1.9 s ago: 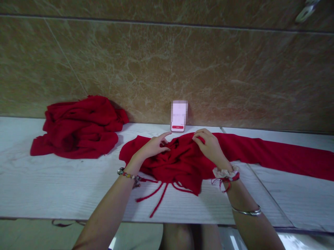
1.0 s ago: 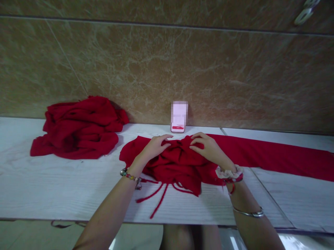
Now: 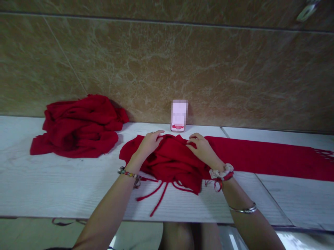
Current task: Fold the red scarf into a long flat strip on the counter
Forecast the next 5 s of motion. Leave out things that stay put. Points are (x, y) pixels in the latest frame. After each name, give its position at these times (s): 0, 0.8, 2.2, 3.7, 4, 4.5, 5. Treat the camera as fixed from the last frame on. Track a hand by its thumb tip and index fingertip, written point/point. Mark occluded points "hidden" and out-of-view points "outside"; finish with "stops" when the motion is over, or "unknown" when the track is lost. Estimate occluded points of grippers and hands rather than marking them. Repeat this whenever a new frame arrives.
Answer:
left hand: (161, 137)/(165, 132) (157, 136)/(160, 127) (160, 143)/(167, 135) (163, 138)/(168, 130) (161, 142)/(166, 132) (152, 136)/(153, 130) (162, 137)/(165, 131)
right hand: (187, 144)/(185, 144) (195, 137)/(192, 133) (195, 140)/(193, 142) (188, 142)/(188, 142) (187, 145)/(187, 147) (190, 146)/(192, 151) (198, 139)/(196, 131)

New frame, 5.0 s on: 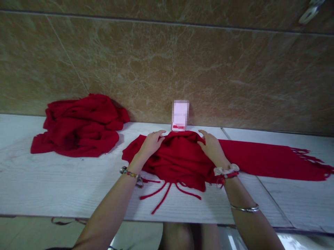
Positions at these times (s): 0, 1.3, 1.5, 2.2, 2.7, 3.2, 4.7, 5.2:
red fringed scarf: (182, 158) (180, 161) (179, 160) (181, 150) (181, 158) (181, 156) (180, 158) (179, 160)
left hand: (163, 137)/(166, 132) (165, 138)/(169, 132) (164, 136)/(167, 129) (136, 124)/(136, 118) (151, 139)/(152, 127) (151, 130)/(149, 121) (149, 129)/(147, 124) (165, 141)/(168, 131)
right hand: (199, 140)/(197, 132) (194, 144)/(184, 147) (191, 146)/(183, 143) (230, 128)/(227, 126) (200, 138)/(198, 135) (202, 135)/(202, 141) (201, 138)/(203, 145) (190, 151)/(189, 150)

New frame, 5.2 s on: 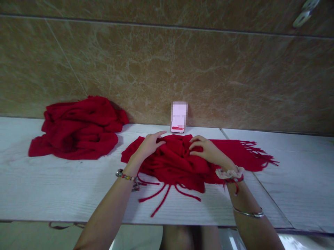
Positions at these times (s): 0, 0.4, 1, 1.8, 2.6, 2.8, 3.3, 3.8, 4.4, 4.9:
red fringed scarf: (178, 161) (177, 151) (176, 160) (178, 160) (178, 160) (178, 160) (177, 156) (175, 159) (177, 153) (177, 161)
left hand: (164, 142)/(167, 133) (144, 123)/(142, 114) (158, 138)/(159, 128) (169, 153)/(172, 132) (160, 139)/(159, 127) (167, 153)/(168, 129) (153, 132)/(155, 120) (154, 134)/(152, 121) (139, 127)/(140, 114) (156, 137)/(154, 125)
right hand: (189, 152)/(188, 152) (209, 132)/(208, 134) (189, 144)/(188, 144) (194, 148)/(192, 146) (199, 137)/(200, 140) (189, 143)/(187, 141) (211, 133)/(209, 135) (199, 141)/(197, 137) (213, 128)/(211, 132) (199, 138)/(198, 136)

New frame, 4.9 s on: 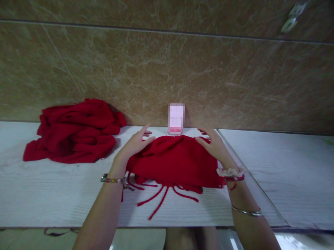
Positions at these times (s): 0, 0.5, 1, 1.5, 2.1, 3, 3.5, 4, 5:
red fringed scarf: (175, 162) (174, 156) (175, 165) (175, 158) (173, 167) (153, 159) (132, 169) (136, 167) (155, 171)
left hand: (154, 139)/(152, 127) (146, 129)/(144, 117) (160, 152)/(164, 135) (139, 125)/(138, 116) (163, 166)/(161, 142) (136, 150)/(133, 124) (124, 147)/(116, 135) (132, 144)/(129, 132) (140, 168)/(141, 153)
right hand: (196, 139)/(195, 137) (202, 136)/(199, 136) (190, 146)/(188, 143) (207, 132)/(205, 136) (180, 160)/(175, 148) (150, 177)/(159, 153) (141, 152)/(145, 148) (155, 152)/(157, 154) (183, 148)/(183, 146)

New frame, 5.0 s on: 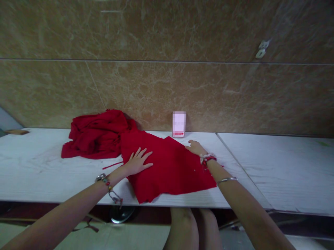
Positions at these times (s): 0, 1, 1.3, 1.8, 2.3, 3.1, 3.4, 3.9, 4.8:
red fringed scarf: (163, 167) (155, 174) (154, 172) (171, 160) (164, 170) (158, 173) (159, 173) (158, 173) (155, 168)
left hand: (151, 164)/(151, 152) (158, 147)/(160, 145) (158, 139)/(164, 137) (166, 130)/(165, 131) (165, 153)/(164, 145) unknown
right hand: (186, 149)/(185, 146) (176, 145)/(174, 140) (173, 143)/(175, 143) (216, 116)/(215, 119) (196, 155)/(195, 148) (209, 186)/(206, 165) (223, 189)/(217, 166) (214, 172)/(210, 162) (218, 164)/(211, 164)

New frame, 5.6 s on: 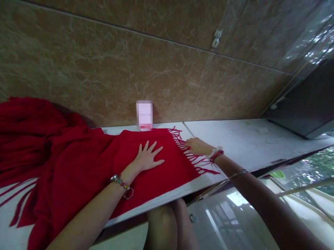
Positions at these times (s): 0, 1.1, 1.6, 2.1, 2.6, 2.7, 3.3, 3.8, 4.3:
red fringed scarf: (115, 170) (118, 173) (120, 172) (118, 172) (116, 173) (116, 173) (129, 167) (137, 165) (135, 166)
left hand: (163, 161)/(161, 147) (160, 145)/(156, 137) (161, 146)/(154, 137) unknown
right hand: (190, 149)/(187, 150) (174, 134)/(171, 135) (171, 130)/(168, 129) (175, 127)/(172, 127) (171, 138)/(170, 131) (166, 148)/(165, 139) (189, 150)/(186, 142) (169, 152)/(167, 142) (177, 151)/(174, 143)

